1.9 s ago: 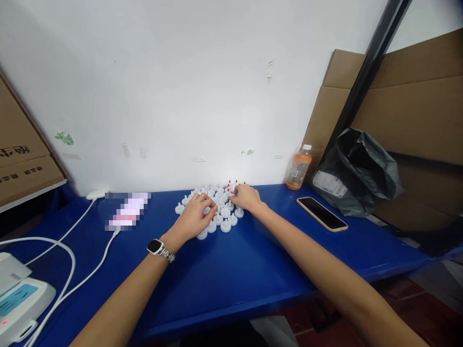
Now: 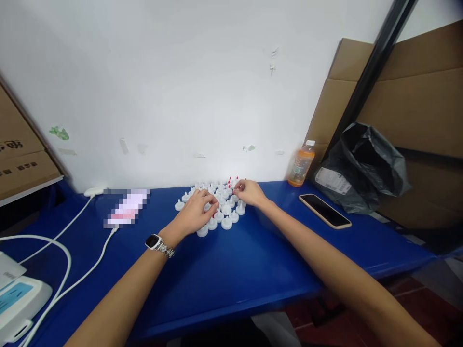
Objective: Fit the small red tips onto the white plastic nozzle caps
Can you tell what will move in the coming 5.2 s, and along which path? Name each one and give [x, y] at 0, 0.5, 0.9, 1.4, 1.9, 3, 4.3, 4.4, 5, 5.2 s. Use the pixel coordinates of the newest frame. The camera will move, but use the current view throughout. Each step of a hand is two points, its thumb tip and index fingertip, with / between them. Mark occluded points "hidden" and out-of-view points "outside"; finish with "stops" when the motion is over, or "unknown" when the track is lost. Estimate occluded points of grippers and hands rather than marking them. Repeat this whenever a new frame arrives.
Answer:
white nozzle cap: [236, 190] [232, 186] [219, 205] [225, 198] [218, 204] [236, 191] hidden hidden hidden hidden
white nozzle cap: hidden hidden hidden hidden hidden hidden [221, 194] [218, 200] [239, 190] [244, 193]
small red tip: hidden hidden [213, 206] [219, 199] [214, 203] hidden hidden hidden hidden hidden
left hand: [219, 203]/[217, 210] [213, 203]/[214, 207] [213, 202]/[212, 210] [211, 196]/[207, 205] [215, 203]/[214, 208] [213, 212]/[211, 216] [213, 199]/[212, 200] [214, 201]/[213, 205] [205, 189]/[206, 207] [209, 204]/[208, 210]
right hand: [235, 192]/[235, 191] [230, 185]/[228, 184] [216, 207]/[213, 201] [222, 199]/[222, 192] [216, 208]/[214, 199] [233, 185]/[233, 186] [221, 195]/[216, 190] [216, 205]/[212, 196] [236, 194]/[233, 188] [243, 190]/[243, 188]

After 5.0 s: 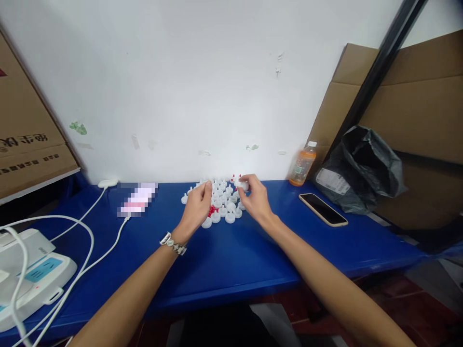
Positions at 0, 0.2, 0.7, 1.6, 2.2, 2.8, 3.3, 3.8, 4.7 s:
white nozzle cap: hidden hidden [249, 192] [222, 196] [221, 193] [233, 181] [227, 183] hidden hidden
white nozzle cap: hidden hidden hidden hidden hidden hidden hidden [237, 182] [220, 199]
left hand: [211, 183]/[211, 199] [214, 198]/[213, 203] [231, 197]/[230, 201] [219, 196]/[215, 199] [215, 187]/[214, 201] [217, 199]/[216, 202] [219, 199]/[216, 204] [223, 198]/[221, 205] [215, 194]/[213, 202]
right hand: [239, 189]/[236, 183] [246, 185]/[245, 184] [249, 192]/[247, 192] [222, 198]/[216, 195] [222, 196]/[215, 193] [237, 178]/[236, 178] [227, 178]/[225, 180] [240, 188]/[233, 183] [216, 204]/[214, 199]

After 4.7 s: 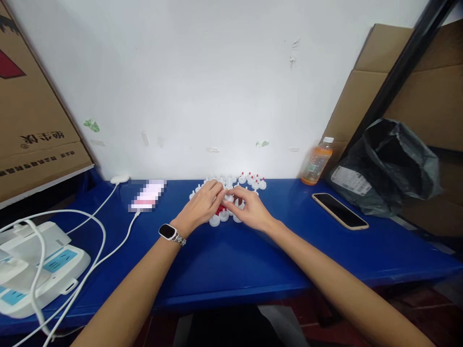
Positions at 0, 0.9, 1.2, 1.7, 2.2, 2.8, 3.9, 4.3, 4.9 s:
white nozzle cap: [229, 198] [242, 179] hidden hidden hidden hidden hidden hidden hidden
white nozzle cap: hidden hidden [244, 179] [238, 175] [232, 198] [245, 176] hidden hidden hidden
white nozzle cap: hidden hidden hidden hidden hidden hidden [239, 173] [229, 196] [242, 188]
left hand: [224, 191]/[221, 200] [220, 205]/[224, 204] [227, 203]/[231, 206] [223, 192]/[226, 192] [227, 194]/[225, 203] [224, 201]/[221, 206] [225, 188]/[219, 197] [226, 193]/[223, 197] [219, 190]/[214, 201]
right hand: [225, 202]/[223, 197] [246, 181]/[246, 180] [243, 179]/[245, 182] [237, 179]/[240, 175] [226, 200]/[225, 201] [242, 175]/[243, 174] [241, 170]/[241, 171] [226, 200]/[222, 191] [239, 188]/[238, 186]

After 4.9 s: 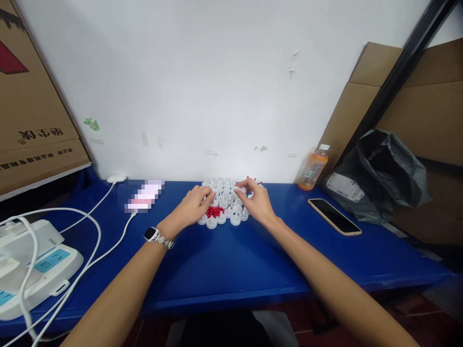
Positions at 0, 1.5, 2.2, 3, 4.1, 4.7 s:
white nozzle cap: hidden [258, 185] [237, 188] [232, 200] [191, 182] hidden
small red tip: hidden hidden [231, 188] [225, 198] hidden hidden
left hand: [218, 192]/[212, 203] [249, 190]/[246, 198] [230, 190]/[228, 193] [229, 201]/[225, 207] [187, 206]/[194, 208] [197, 203]/[203, 205]
right hand: [238, 190]/[237, 189] [254, 186]/[255, 182] [236, 192]/[232, 185] [229, 202]/[227, 188] [195, 177]/[191, 177] [210, 176]/[208, 177]

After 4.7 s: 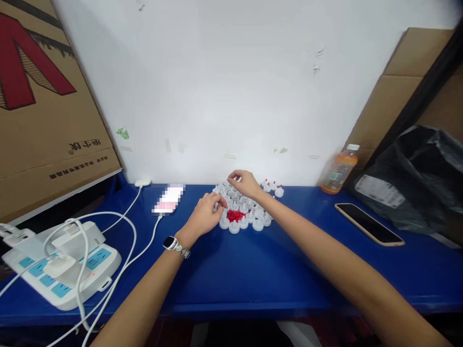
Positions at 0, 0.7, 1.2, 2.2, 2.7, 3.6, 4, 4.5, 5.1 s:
white nozzle cap: hidden [277, 194] [272, 188] [256, 191] [212, 189] hidden hidden hidden hidden
white nozzle cap: hidden hidden hidden hidden hidden [271, 187] [270, 185] [247, 203] [259, 196]
left hand: [220, 207]/[226, 209] [264, 202]/[268, 207] [253, 197]/[256, 198] [239, 204]/[238, 209] [211, 210]/[209, 216] [251, 200]/[247, 206] [258, 196]/[254, 201] [242, 202]/[242, 205] [237, 211]/[235, 214]
right hand: [231, 179]/[229, 181] [277, 193]/[278, 189] [271, 189]/[271, 183] [256, 194]/[253, 183] [215, 187]/[214, 188] [271, 186]/[270, 183] [269, 184]/[268, 184] [245, 206]/[242, 197] [254, 194]/[253, 192]

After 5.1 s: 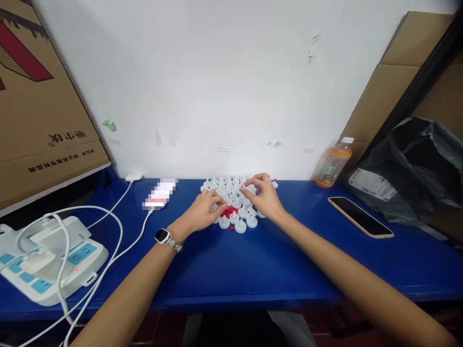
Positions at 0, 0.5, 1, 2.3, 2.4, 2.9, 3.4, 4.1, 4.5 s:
white nozzle cap: [250, 190] [210, 178] hidden hidden hidden hidden hidden hidden hidden
white nozzle cap: hidden hidden hidden [242, 192] [243, 191] [265, 186] hidden hidden hidden
white nozzle cap: hidden hidden hidden hidden hidden hidden [270, 177] [244, 190] [240, 191]
left hand: [226, 205]/[225, 209] [213, 200]/[214, 207] [216, 198]/[218, 206] [236, 189]/[235, 199] [232, 182]/[232, 197] [237, 198]/[236, 202] [257, 193]/[252, 198] [238, 192]/[234, 195] [220, 178]/[221, 192]
right hand: [245, 189]/[244, 186] [210, 173]/[208, 174] [215, 174]/[213, 171] [240, 196]/[234, 191] [244, 193]/[236, 191] [265, 185]/[264, 184] [267, 179]/[269, 176] [242, 192]/[239, 189] [241, 194]/[236, 189]

